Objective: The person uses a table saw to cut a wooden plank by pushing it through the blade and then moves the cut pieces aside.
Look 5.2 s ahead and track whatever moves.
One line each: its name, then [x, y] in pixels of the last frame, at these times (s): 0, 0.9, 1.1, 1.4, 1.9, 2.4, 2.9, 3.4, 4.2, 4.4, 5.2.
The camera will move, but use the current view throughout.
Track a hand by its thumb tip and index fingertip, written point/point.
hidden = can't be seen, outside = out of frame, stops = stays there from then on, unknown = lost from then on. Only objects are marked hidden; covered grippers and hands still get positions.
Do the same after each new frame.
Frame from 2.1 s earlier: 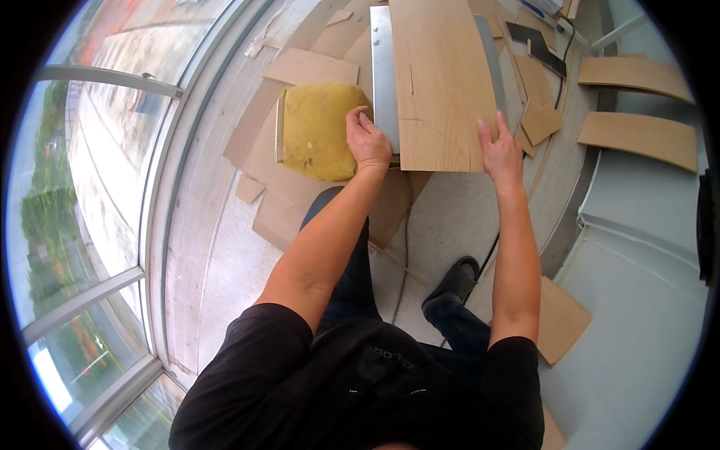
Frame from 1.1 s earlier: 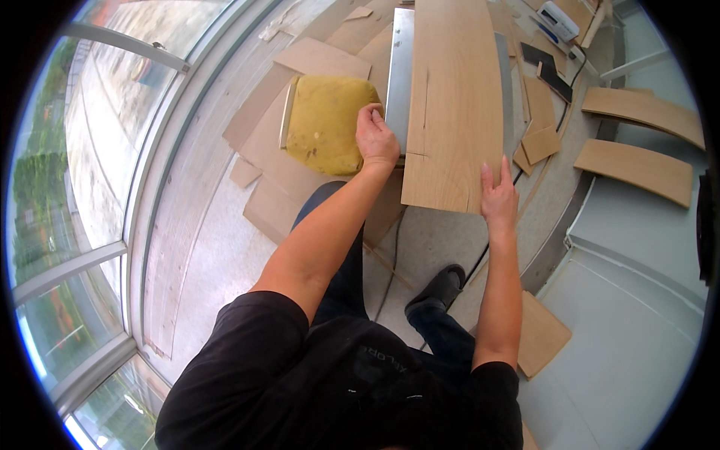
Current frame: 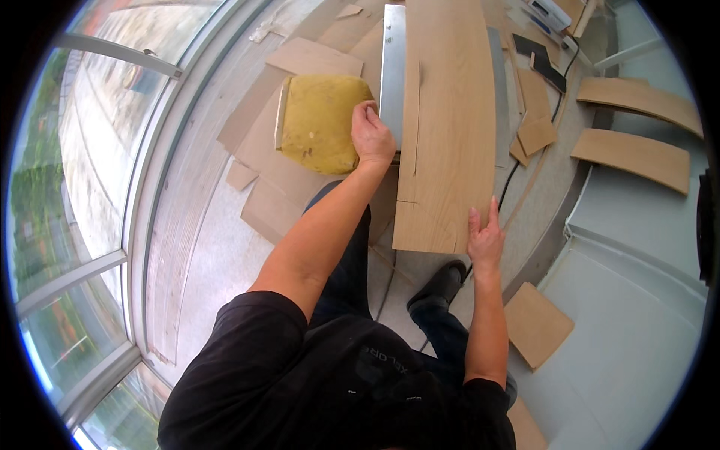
long light wooden plank: [449, 112] [450, 135] [449, 139] [449, 147] [448, 152] [448, 162] [449, 164] [447, 169] [448, 171] [449, 173] [446, 180]
left hand: [370, 107]/[371, 103] [371, 108]/[374, 104] [371, 107]/[374, 104] [371, 106]/[374, 102] [371, 107]/[374, 103] [371, 107]/[375, 103] [384, 103]/[381, 106] [410, 117]/[382, 105] [401, 111]/[381, 102] stops
right hand: [474, 210]/[495, 197] [469, 245]/[490, 229] [466, 253]/[489, 237] [465, 264]/[486, 248] [458, 283]/[482, 268] [456, 300]/[478, 285] [451, 309]/[476, 294] [452, 311]/[475, 297] [466, 259]/[479, 243] [464, 267]/[479, 250] [458, 281]/[478, 266]

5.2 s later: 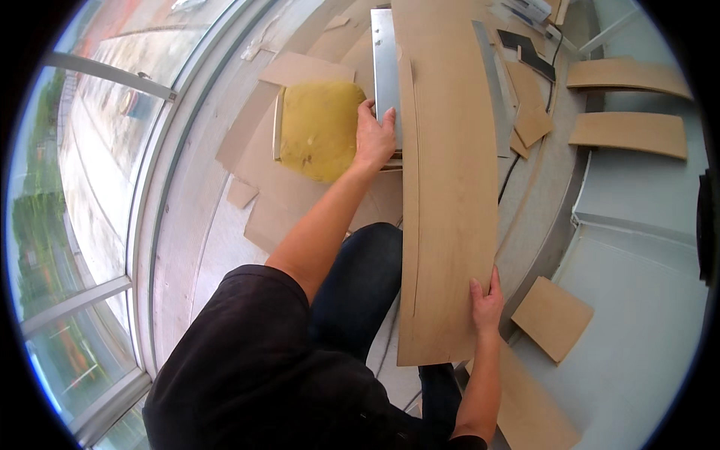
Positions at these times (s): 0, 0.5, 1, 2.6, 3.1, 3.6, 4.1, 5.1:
long light wooden plank: [449, 178] [451, 182] [453, 188] [453, 211] [453, 221] [453, 223] [453, 226] [454, 234]
left hand: [392, 109]/[373, 101] [388, 106]/[369, 97] [417, 159]/[399, 152] [426, 175]/[421, 180] [427, 196]/[426, 198] [426, 186]/[424, 188] [427, 209]/[427, 210] [429, 229]/[427, 229]
right hand: [473, 280]/[491, 262] [474, 278]/[491, 260] [476, 279]/[493, 261] [469, 325]/[488, 306] [466, 342]/[485, 323] [463, 354]/[482, 334] [460, 366]/[477, 349] [460, 377]/[478, 361]

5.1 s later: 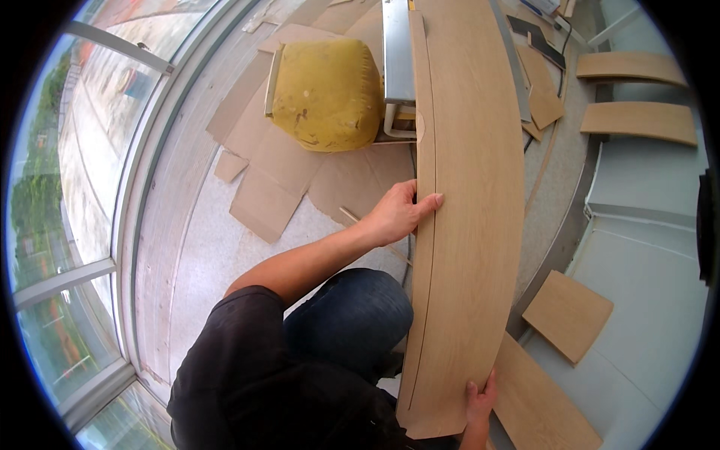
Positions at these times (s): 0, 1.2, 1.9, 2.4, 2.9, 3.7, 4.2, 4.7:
long light wooden plank: [468, 209] [468, 212] [501, 186] hidden hidden [162, 314] [156, 253] [415, 321]
left hand: [442, 195]/[439, 199] [443, 202]/[440, 206] [471, 150]/[469, 144] unknown
right hand: [470, 381]/[489, 362] [467, 385]/[486, 368] [489, 370]/[511, 354] [478, 293]/[506, 271] unknown

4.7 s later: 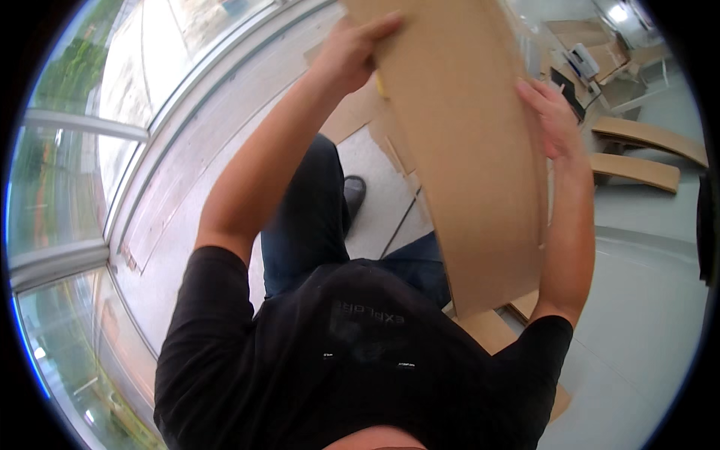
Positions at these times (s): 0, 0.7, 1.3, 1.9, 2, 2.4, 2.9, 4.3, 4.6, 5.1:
long light wooden plank: [464, 129] [462, 168] [462, 133] [479, 97] [478, 93] [484, 90] [434, 93] [440, 114] [437, 123] [431, 133]
left hand: [395, 16]/[399, 14] [444, 156]/[446, 143] [446, 110]/[451, 109] [460, 71]/[462, 79] [460, 61]/[463, 68] [465, 11]/[462, 20] [432, 45]/[423, 54] [426, 95]/[414, 110] [421, 108]/[413, 123] [411, 131]/[402, 145]
right hand: [522, 83]/[506, 80] [498, 222]/[493, 222] [494, 179]/[492, 184] [511, 136]/[508, 145] [517, 126]/[515, 135] [525, 82]/[522, 90] [461, 118]/[458, 123] [451, 179]/[446, 185] [447, 193]/[441, 200] [433, 217]/[429, 224]

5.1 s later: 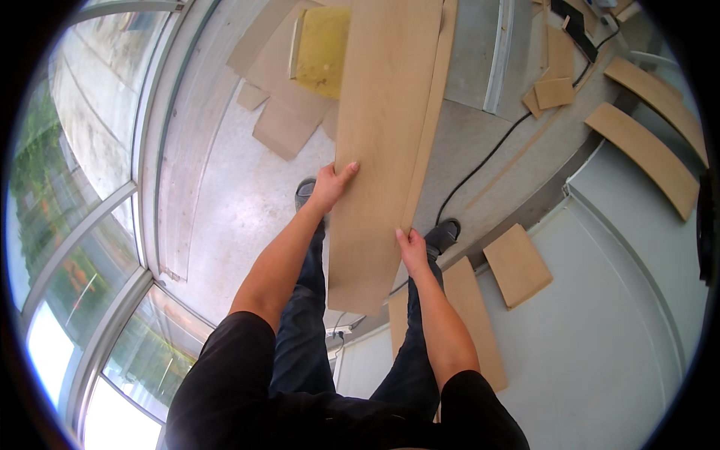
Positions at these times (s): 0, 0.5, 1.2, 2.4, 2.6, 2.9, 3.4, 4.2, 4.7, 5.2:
long light wooden plank: [385, 137] [381, 143] [380, 149] [376, 151] [375, 151] [374, 154] [307, 94] hidden [214, 127] [150, 141]
thin wooden offcut strip: hidden hidden hidden hidden hidden [420, 147] [461, 151] [445, 154] stops
left hand: [356, 163]/[354, 167] [352, 179]/[349, 182] [348, 189]/[346, 192] [343, 196]/[342, 198] [342, 196]/[342, 198] [336, 191]/[338, 200] [271, 181]/[281, 201] [67, 340]/[94, 341] [158, 287]/[157, 275] [82, 298]/[104, 301]
right hand: [398, 229]/[397, 230] [391, 241]/[393, 242] [385, 249]/[386, 250] [381, 252]/[382, 251] [380, 252]/[381, 251] [380, 253]/[380, 253] [411, 259]/[421, 255] unknown

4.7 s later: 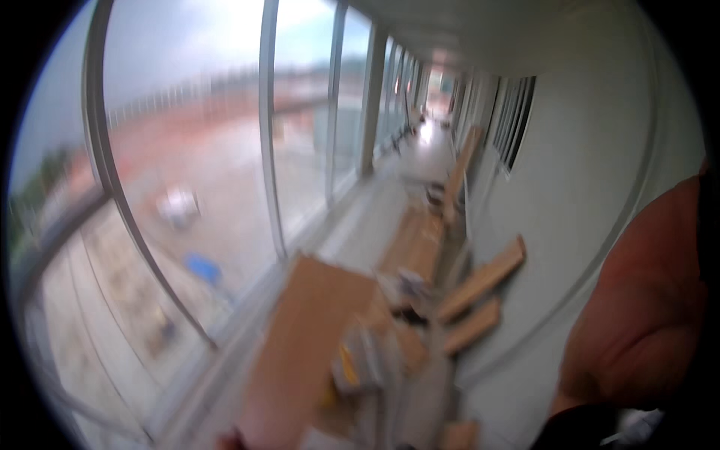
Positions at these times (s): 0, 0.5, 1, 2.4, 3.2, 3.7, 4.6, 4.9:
long light wooden plank: [302, 349] [323, 328] [347, 325] [309, 321] [309, 326] [309, 329] [310, 334] [311, 335]
left hand: [237, 425]/[235, 421] [247, 369]/[239, 387] [263, 368]/[255, 382] [276, 321]/[268, 329] [276, 326]/[267, 335] [275, 329]/[266, 339] [275, 335]/[266, 345] [276, 338]/[267, 349]
right hand: [417, 316]/[380, 275] [469, 219]/[464, 206] [418, 263]/[418, 268] [363, 296]/[363, 296] [362, 301]/[361, 301] [361, 303]/[361, 302] stops

